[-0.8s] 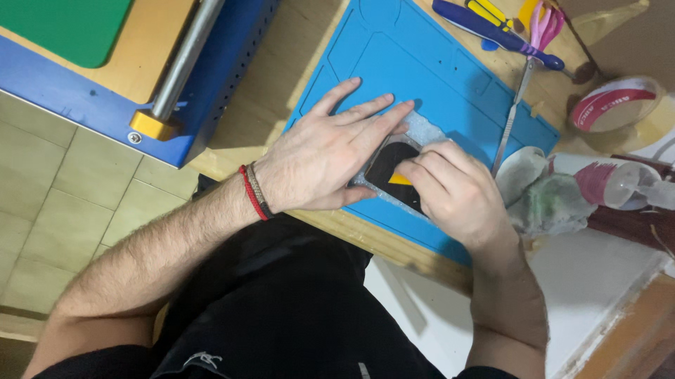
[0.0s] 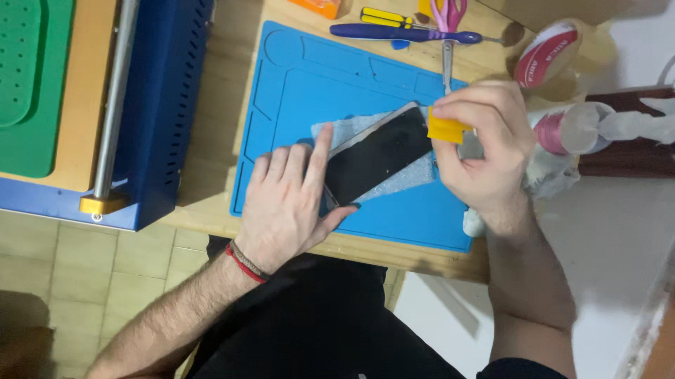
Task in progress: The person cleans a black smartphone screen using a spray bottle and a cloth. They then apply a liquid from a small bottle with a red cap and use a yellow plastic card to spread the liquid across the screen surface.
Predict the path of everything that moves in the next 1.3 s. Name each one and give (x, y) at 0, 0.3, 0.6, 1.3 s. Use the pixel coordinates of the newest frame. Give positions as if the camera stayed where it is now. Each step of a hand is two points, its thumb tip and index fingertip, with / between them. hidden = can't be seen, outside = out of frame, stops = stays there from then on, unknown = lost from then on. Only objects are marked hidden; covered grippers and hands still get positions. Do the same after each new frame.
yellow plastic card: (447, 126) (462, 116) (481, 117) (420, 154)
left hand: (359, 211)/(327, 126) (358, 205)/(325, 130) (377, 230)/(336, 139) (382, 187)/(366, 125)
right hand: (438, 109)/(436, 113) (464, 104)/(456, 101) (473, 100)/(471, 102) (437, 138)/(417, 146)

